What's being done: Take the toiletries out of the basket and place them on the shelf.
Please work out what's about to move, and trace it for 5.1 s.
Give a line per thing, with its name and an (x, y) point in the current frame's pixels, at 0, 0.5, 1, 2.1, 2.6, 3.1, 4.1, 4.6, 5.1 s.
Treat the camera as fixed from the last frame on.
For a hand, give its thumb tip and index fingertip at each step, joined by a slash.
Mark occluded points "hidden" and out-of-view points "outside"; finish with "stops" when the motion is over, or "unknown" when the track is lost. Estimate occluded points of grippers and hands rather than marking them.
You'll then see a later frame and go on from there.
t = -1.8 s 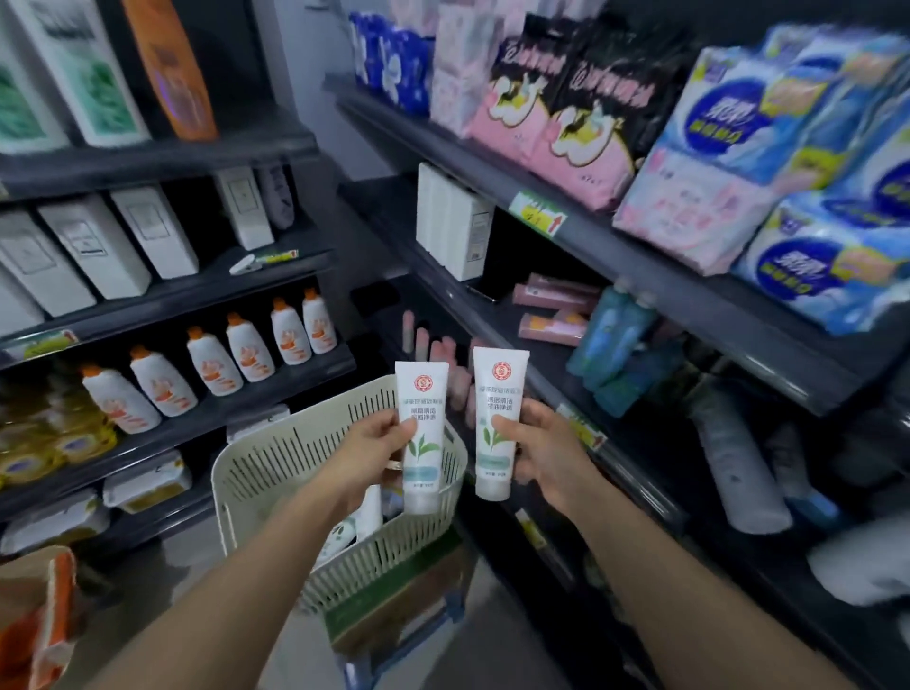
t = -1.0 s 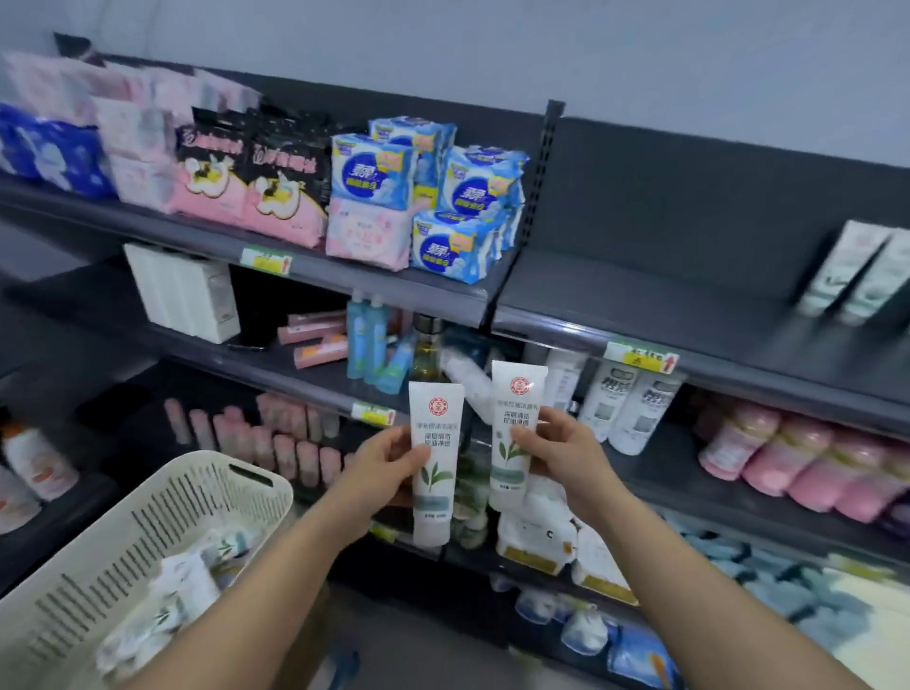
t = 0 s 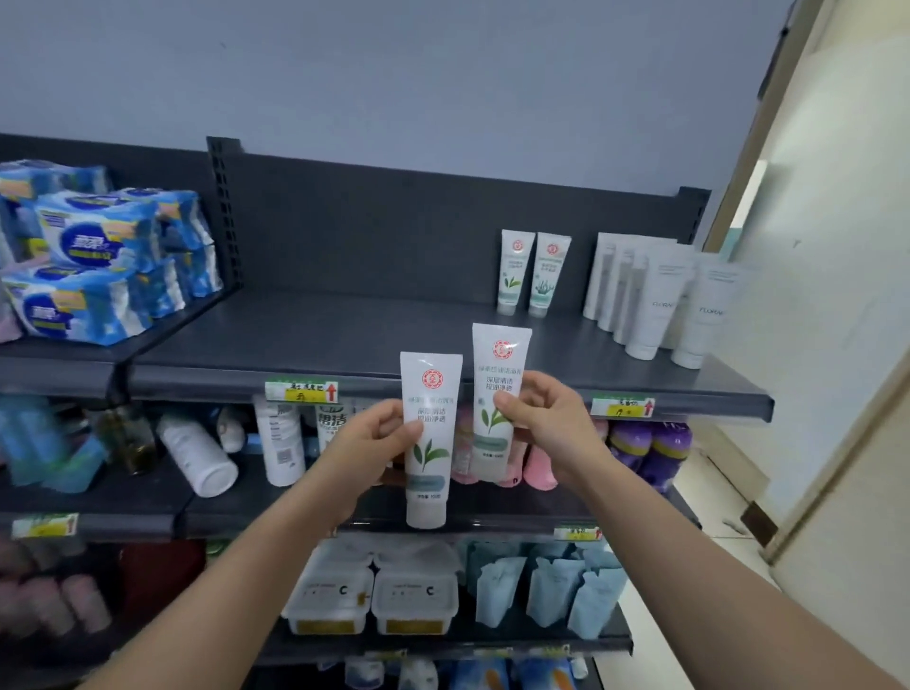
white tube with green leaf print: (428, 438) (506, 307) (516, 287) (521, 283) stops
white tube with green leaf print: (496, 401) (557, 308) (563, 293) (556, 287) stops
left hand: (418, 426)/(429, 422) (499, 297)/(508, 296) (511, 280)/(513, 278) (515, 286)/(511, 276) (459, 303)/(446, 291) (287, 356)/(272, 340) outside outside outside
right hand: (494, 397)/(497, 378) (556, 302)/(561, 297) (561, 292)/(570, 285) (554, 303)/(568, 293) (512, 319)/(518, 304) (388, 350)/(376, 317) outside outside outside

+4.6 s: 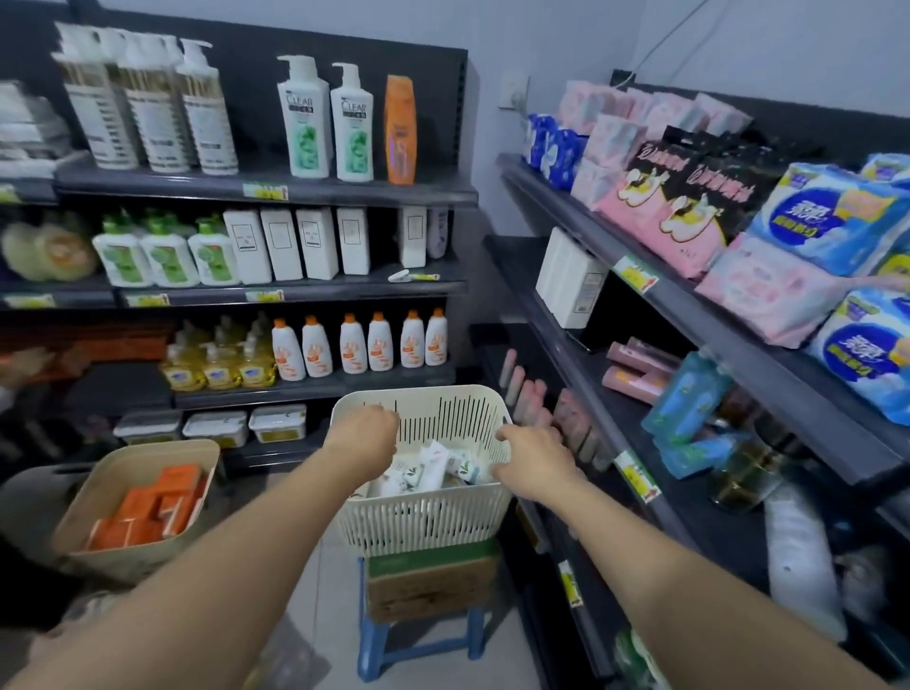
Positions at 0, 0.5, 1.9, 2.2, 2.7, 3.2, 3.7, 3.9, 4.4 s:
white tube with green leaf print: hidden (410, 439) (404, 450) (401, 458) (409, 434) (443, 423) (468, 458) (471, 474) (542, 587)
white tube with green leaf print: hidden (463, 428) (445, 461) (445, 462) (454, 429) (491, 410) (540, 450) (557, 480) (659, 660)
left hand: (385, 440)/(385, 431) (379, 432)/(380, 425) (386, 457)/(380, 452) (394, 463)/(394, 457) (408, 424)/(412, 421) (445, 399)/(448, 405) (480, 425)/(481, 432) (490, 440)/(492, 449) (581, 551)/(586, 556)
right hand: (494, 463)/(500, 440) (471, 423)/(475, 412) (457, 474)/(462, 460) (452, 473)/(458, 465) (450, 438)/(454, 437) (487, 416)/(492, 409) (541, 449)/(547, 442) (563, 479)/(567, 475) (684, 657)/(682, 643)

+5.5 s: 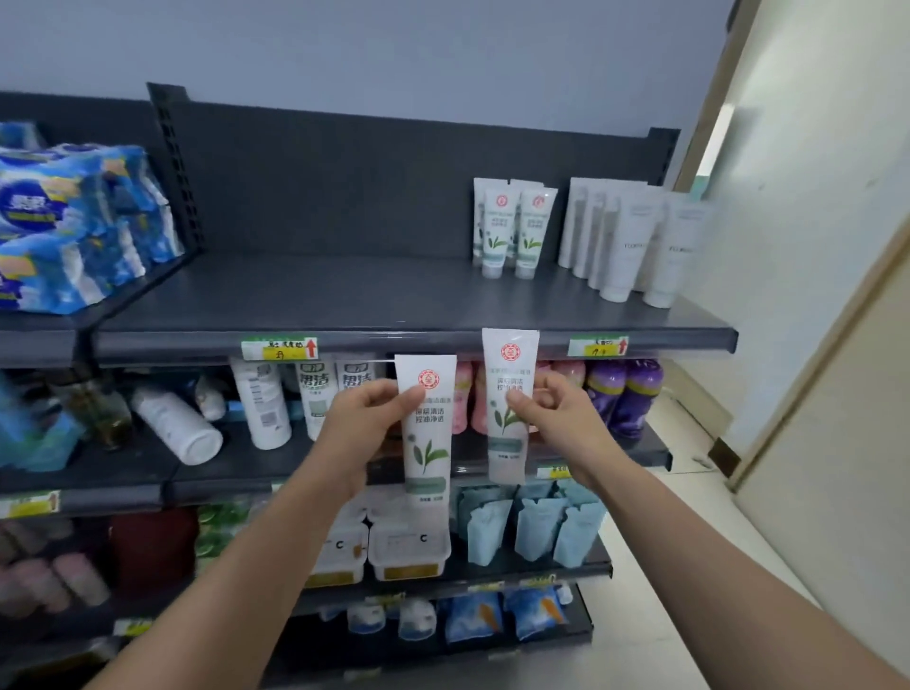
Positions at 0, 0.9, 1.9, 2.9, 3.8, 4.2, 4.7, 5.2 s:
white tube with green leaf print: (427, 431) (516, 226) (524, 227) (531, 235) hidden hidden hidden hidden
white tube with green leaf print: (508, 404) (556, 239) (551, 235) (567, 235) hidden hidden hidden hidden
left hand: (421, 391)/(425, 398) (512, 217)/(513, 216) (507, 234)/(501, 226) (302, 348)/(272, 338) outside outside outside outside
right hand: (505, 394)/(510, 389) (553, 245)/(559, 238) (545, 255)/(554, 244) (384, 322)/(370, 293) outside outside outside outside

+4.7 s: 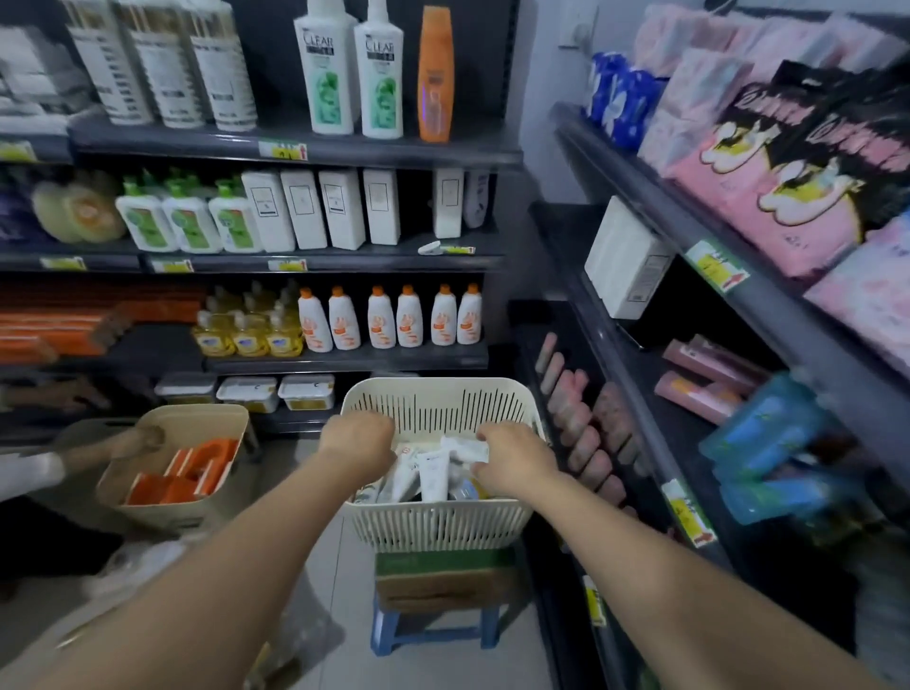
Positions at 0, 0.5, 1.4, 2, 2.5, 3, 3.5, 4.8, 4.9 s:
white tube with green leaf print: hidden hidden (377, 456) (391, 466) (407, 434) (427, 418) (441, 412) outside outside
white tube with green leaf print: hidden hidden (410, 439) (412, 451) (434, 409) (482, 379) (509, 387) hidden hidden
left hand: (390, 445)/(383, 434) (386, 460)/(378, 451) (379, 482)/(369, 470) (386, 485)/(376, 478) (412, 447)/(405, 432) (425, 406)/(429, 412) (441, 396)/(450, 402) outside outside
right hand: (474, 459)/(479, 438) (458, 452)/(459, 434) (419, 437)/(425, 443) (418, 457)/(421, 449) (430, 414)/(434, 408) (476, 380)/(479, 373) (509, 379)/(510, 373) unknown

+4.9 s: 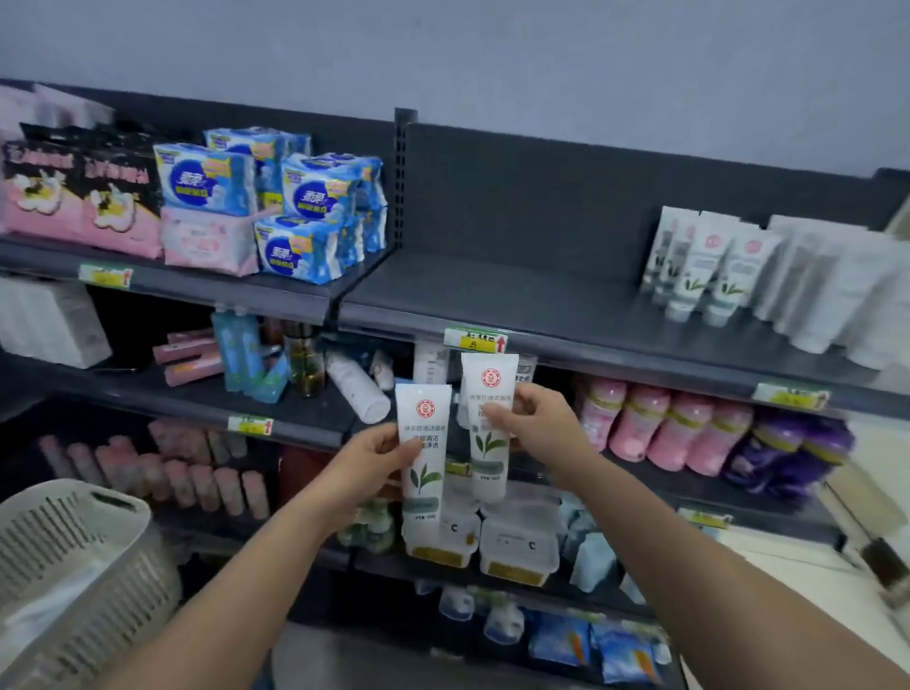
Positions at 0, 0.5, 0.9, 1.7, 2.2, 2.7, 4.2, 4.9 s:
white tube with green leaf print: (422, 460) (588, 417) (688, 320) (717, 287) (719, 284) (717, 283) hidden hidden
white tube with green leaf print: (489, 425) (653, 400) (749, 316) (764, 294) (765, 291) (776, 287) hidden hidden
left hand: (420, 443)/(431, 444) (588, 400)/(591, 402) (684, 306)/(691, 305) (714, 279)/(718, 271) (709, 287)/(717, 270) (677, 298)/(670, 278) (153, 582)/(120, 564) outside
right hand: (483, 408)/(485, 401) (652, 384)/(652, 374) (748, 300)/(751, 290) (766, 285)/(771, 272) (768, 282)/(769, 270) (774, 283)/(795, 283) (299, 503)/(292, 479) (91, 547)/(71, 525)

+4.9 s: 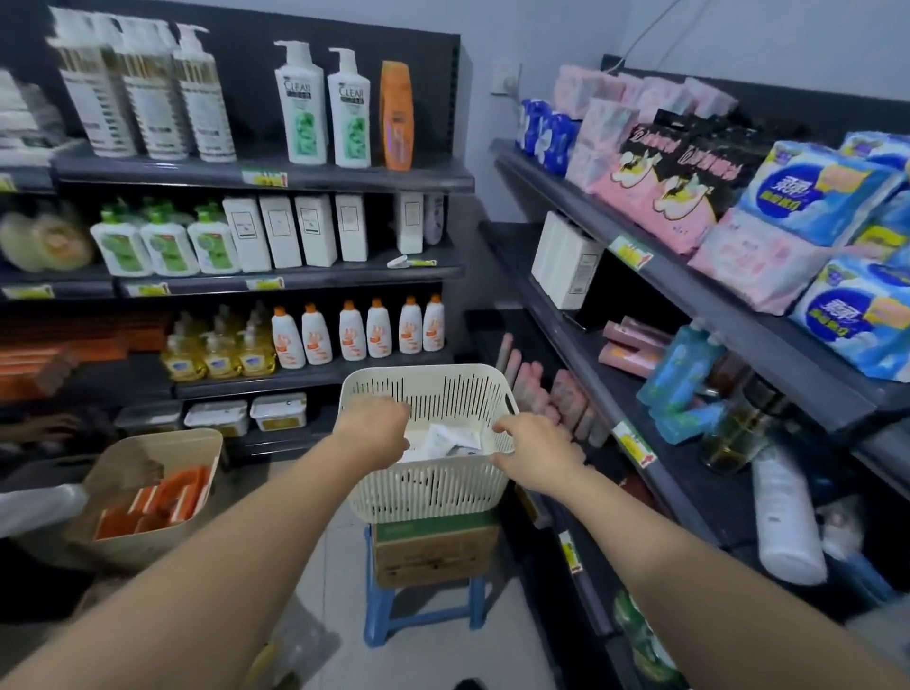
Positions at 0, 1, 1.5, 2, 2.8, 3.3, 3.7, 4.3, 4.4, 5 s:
white tube with blue lettering: hidden (400, 470) (400, 470) (402, 463) (407, 419) (437, 379) (481, 363) (577, 401) (611, 415) outside
white tube with blue lettering: hidden (431, 450) (431, 450) (426, 452) (440, 414) (483, 385) (541, 357) (658, 398) (703, 410) outside
left hand: (406, 436)/(399, 417) (397, 441)/(389, 434) (399, 470)/(386, 469) (395, 475)/(385, 471) (394, 414)/(395, 414) (425, 363)/(422, 360) (475, 329)/(475, 330) (589, 348)/(588, 355) (626, 360)/(626, 364) outside
right hand: (491, 450)/(492, 422) (466, 413)/(468, 412) (444, 432)/(452, 437) (425, 453)/(448, 443) (450, 414)/(451, 405) (496, 376)/(496, 373) (568, 345)/(561, 339) (709, 383)/(701, 375) (763, 395)/(751, 388) outside

